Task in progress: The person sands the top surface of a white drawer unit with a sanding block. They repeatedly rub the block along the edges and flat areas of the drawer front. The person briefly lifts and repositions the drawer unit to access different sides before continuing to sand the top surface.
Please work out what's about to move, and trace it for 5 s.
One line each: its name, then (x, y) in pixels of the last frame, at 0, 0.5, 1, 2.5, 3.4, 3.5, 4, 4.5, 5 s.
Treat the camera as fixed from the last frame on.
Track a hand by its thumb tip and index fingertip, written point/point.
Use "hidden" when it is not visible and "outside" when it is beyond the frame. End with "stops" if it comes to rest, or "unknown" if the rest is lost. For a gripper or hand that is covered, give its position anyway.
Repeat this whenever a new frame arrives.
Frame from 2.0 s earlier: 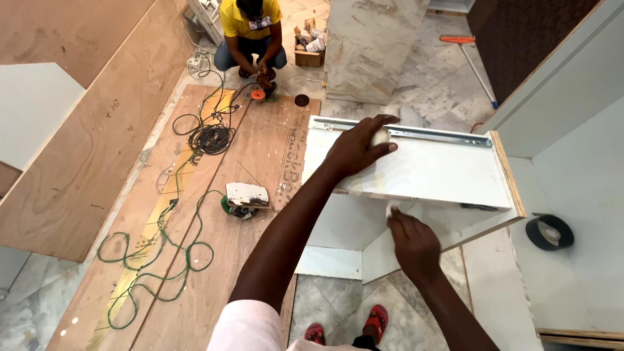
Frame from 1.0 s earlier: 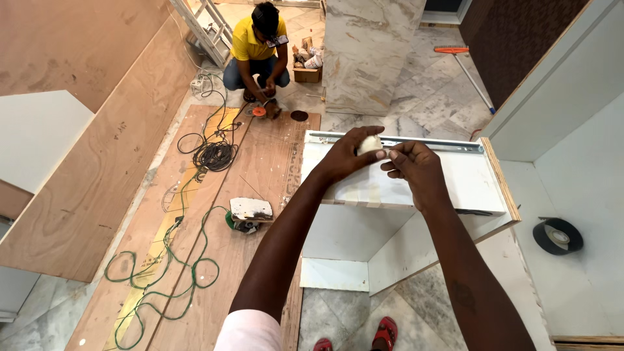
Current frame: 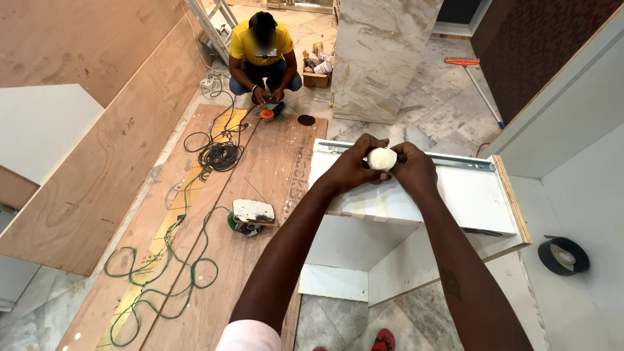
ball of crumpled masking tape: (381, 159) (376, 155) (374, 162) (375, 152) (377, 163) (377, 163) (377, 163) (370, 165) (375, 167)
strip of masking tape: (382, 208) (382, 208) hidden hidden hidden hidden (363, 221) (310, 248) (389, 174)
left hand: (387, 176)/(384, 146) (391, 171)/(376, 147) (385, 172)/(380, 159) (384, 158)/(379, 147) (382, 175)/(387, 154) (382, 176)/(387, 154) (378, 176)/(387, 153) (366, 144)/(389, 153) (382, 177)/(392, 155)
right hand: (387, 165)/(394, 155) (405, 202)/(395, 192) (402, 200)/(393, 195) (389, 196)/(392, 193) (383, 211)/(389, 207) (382, 222)/(387, 219) (359, 244)/(363, 223) (317, 251)/(316, 250) (402, 172)/(399, 176)

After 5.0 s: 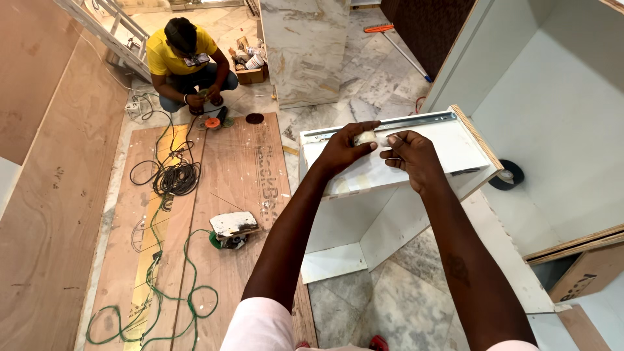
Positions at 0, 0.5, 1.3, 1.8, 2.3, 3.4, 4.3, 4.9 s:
left hand: (376, 146)/(377, 124) (364, 149)/(379, 127) (377, 155)/(371, 130) (375, 136)/(366, 113) (380, 136)/(370, 115) (377, 143)/(376, 119) stops
right hand: (391, 137)/(389, 141) (380, 132)/(378, 133) (385, 135)/(388, 132) (374, 175)/(367, 165) (372, 172)/(369, 168) (377, 172)/(374, 168) (379, 173)/(375, 170) (373, 175)/(371, 172)

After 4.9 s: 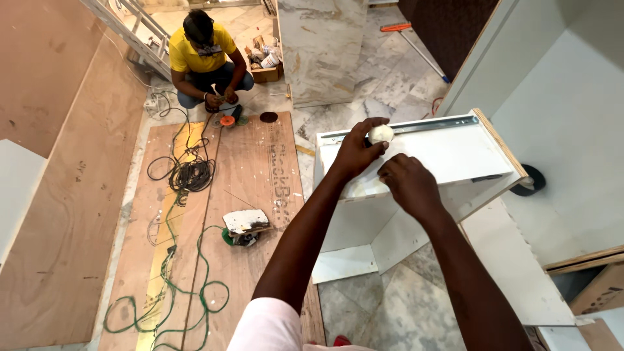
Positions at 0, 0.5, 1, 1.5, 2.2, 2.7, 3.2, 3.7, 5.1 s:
ball of crumpled masking tape: (381, 135) (381, 132) (385, 134) (382, 131) (390, 142) (387, 139) (391, 141) (387, 147) (369, 135)
strip of masking tape: hidden hidden hidden (383, 203) (336, 278) (406, 145) (407, 137) hidden hidden
left hand: (386, 146)/(386, 122) (387, 143)/(388, 119) (391, 146)/(392, 123) (389, 142)/(388, 121) (382, 124)/(395, 126) (394, 148)/(392, 125) (388, 147)/(392, 130) (385, 158)/(381, 137) (373, 125)/(376, 125)
right hand: (384, 179)/(383, 176) (394, 176)/(396, 176) (386, 188)/(384, 170) (388, 215)/(387, 211) (346, 278)/(346, 272) (408, 145)/(402, 147) (406, 134)/(403, 135) (397, 132)/(393, 140) (374, 183)/(366, 175)

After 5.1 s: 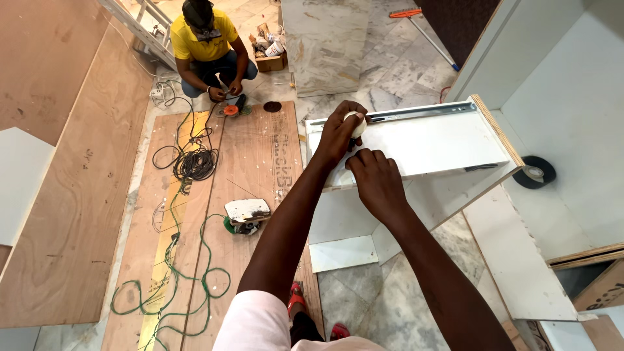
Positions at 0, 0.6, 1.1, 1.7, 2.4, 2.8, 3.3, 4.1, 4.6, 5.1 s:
ball of crumpled masking tape: (356, 124) (356, 125) (354, 123) (355, 124) (357, 125) (358, 124) (360, 125) (367, 125) (373, 127) (369, 123)
strip of masking tape: hidden hidden hidden hidden (344, 194) (344, 195) (336, 209) (388, 129) hidden hidden
left hand: (359, 114)/(363, 113) (353, 103)/(364, 115) (342, 100)/(361, 111) (346, 101)/(362, 112) (348, 103)/(364, 114) (350, 103)/(366, 113) (345, 103)/(371, 107) (376, 133)/(370, 102) (372, 128)/(377, 112) (367, 122)/(371, 111)
right hand: (360, 173)/(352, 165) (355, 172)/(349, 168) (355, 176)/(347, 168) (350, 177)/(351, 174) (350, 199)/(353, 198) (349, 213)/(347, 208) (342, 211)/(342, 208) (400, 128)/(400, 129) (387, 122)/(386, 124) (390, 121)/(382, 119)

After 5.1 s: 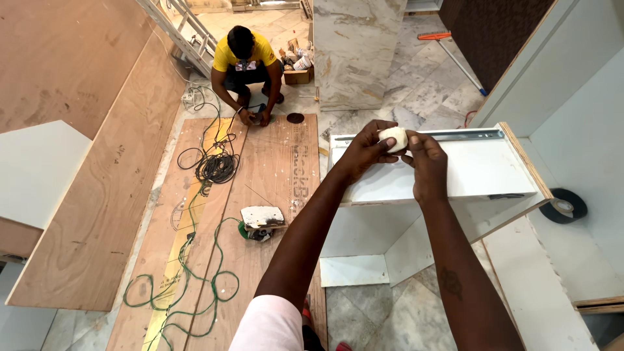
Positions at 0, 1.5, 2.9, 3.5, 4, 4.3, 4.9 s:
ball of crumpled masking tape: (393, 138) (390, 142) (368, 126) stops
left hand: (391, 138)/(396, 127) (394, 135)/(395, 132) (377, 127)/(374, 117) (380, 132)/(374, 121) stops
right hand: (415, 138)/(406, 135) (393, 145)/(400, 136) (365, 181)/(358, 177) (351, 187)/(349, 182) (351, 188)/(349, 185) (348, 187)/(347, 181) (344, 184)/(351, 171)

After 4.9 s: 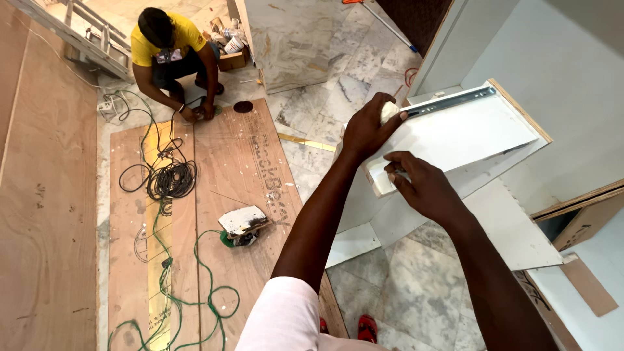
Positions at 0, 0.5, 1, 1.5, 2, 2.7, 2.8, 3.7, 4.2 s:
ball of crumpled masking tape: (390, 112) (388, 111) (388, 112) (389, 112) (394, 118) (401, 126) (401, 127) (399, 125) (396, 128)
strip of masking tape: (386, 182) (390, 184) (392, 202) (374, 204) (327, 271) (410, 136) (409, 136) hidden hidden
left hand: (406, 114)/(391, 103) (406, 115)/(391, 104) (405, 115)/(390, 103) (406, 114)/(391, 104) (400, 111)/(400, 106) (398, 106)/(411, 110) (406, 113)/(411, 108) (409, 134)/(411, 105) (409, 143)/(398, 116)
right hand: (390, 175)/(390, 160) (396, 189)/(395, 182) (406, 209)/(403, 206) (381, 214)/(378, 208) (337, 279)/(336, 276) (423, 134)/(419, 134) (422, 134)/(418, 134) (414, 121)/(412, 121) (406, 125)/(408, 126)

